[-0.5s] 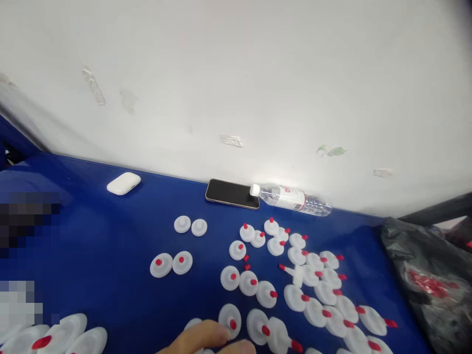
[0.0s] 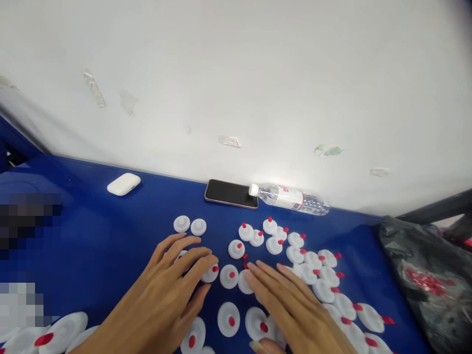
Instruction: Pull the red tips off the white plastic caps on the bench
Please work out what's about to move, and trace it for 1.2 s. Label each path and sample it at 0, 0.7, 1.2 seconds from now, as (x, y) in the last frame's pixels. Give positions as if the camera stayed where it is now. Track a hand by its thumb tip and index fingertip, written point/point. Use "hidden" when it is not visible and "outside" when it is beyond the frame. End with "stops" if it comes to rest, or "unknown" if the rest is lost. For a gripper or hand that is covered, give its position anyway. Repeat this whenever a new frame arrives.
white plastic cap: (198, 227) (206, 242) (206, 254)
left hand: (209, 277)/(225, 258) (207, 271)/(227, 243) (191, 272)/(223, 248)
right hand: (258, 333)/(246, 277) (253, 340)/(243, 281) (282, 300)/(256, 291)

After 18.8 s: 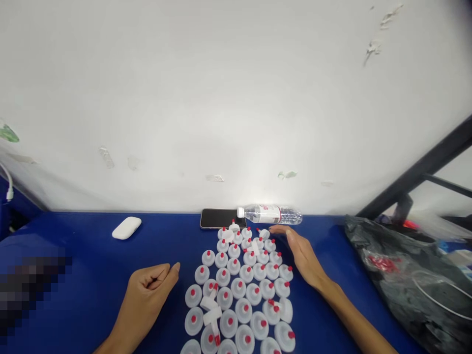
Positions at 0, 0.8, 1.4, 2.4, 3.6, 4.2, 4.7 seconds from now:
left hand: (182, 267)/(145, 288) (159, 250)/(164, 255) (159, 254)/(161, 263) (153, 242)/(156, 239) (161, 239)/(156, 227) (157, 240)/(157, 236) (158, 241)/(158, 239)
right hand: (287, 233)/(272, 230) (302, 254)/(302, 256) (290, 236)/(291, 242) (305, 234)/(295, 244) (305, 235)/(299, 243) (307, 236)/(303, 221) (310, 234)/(303, 231)

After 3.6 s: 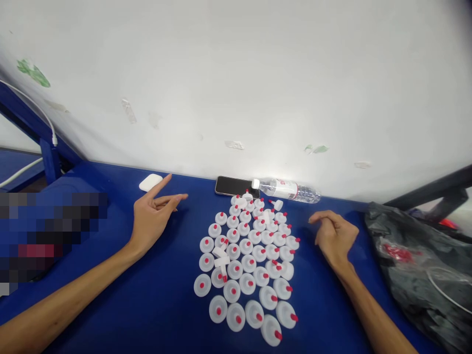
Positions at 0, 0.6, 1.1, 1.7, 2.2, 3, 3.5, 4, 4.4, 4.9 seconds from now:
left hand: (181, 194)/(176, 184) (177, 194)/(177, 192) (178, 196)/(177, 195) (177, 200)/(177, 210) (179, 205)/(178, 213) (186, 213)/(189, 208) (197, 236)/(193, 235) (201, 238)/(195, 238) (203, 240)/(201, 236) (209, 258)/(209, 245)
right hand: (321, 213)/(311, 219) (323, 214)/(322, 199) (327, 213)/(320, 209) (328, 224)/(315, 210) (314, 210)/(315, 209) (301, 212)/(302, 208) (298, 214)/(300, 208) (304, 215)/(305, 213) (295, 219)/(296, 222) (303, 236)/(286, 224)

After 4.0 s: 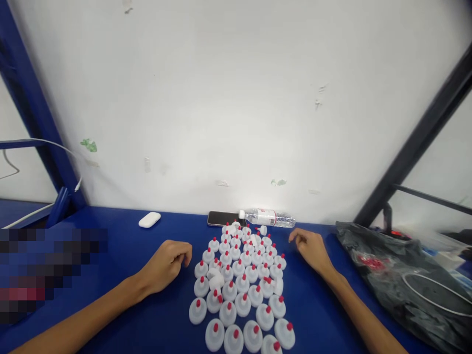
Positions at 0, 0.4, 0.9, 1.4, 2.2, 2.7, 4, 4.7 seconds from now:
small red tip: hidden hidden hidden (202, 263) (198, 250) hidden hidden (189, 248)
left hand: (197, 260)/(191, 264) (199, 261)/(196, 261) (206, 272)/(205, 263) (208, 273)/(207, 266) (206, 256)/(203, 251) (201, 255)/(199, 249) (203, 262)/(200, 255) (201, 255)/(199, 247)
right hand: (287, 237)/(288, 235) (279, 239)/(280, 243) (288, 253)/(272, 244) (284, 252)/(269, 244) (292, 245)/(277, 240) (293, 246)/(279, 242) (292, 248)/(278, 246) (291, 248)/(278, 246)

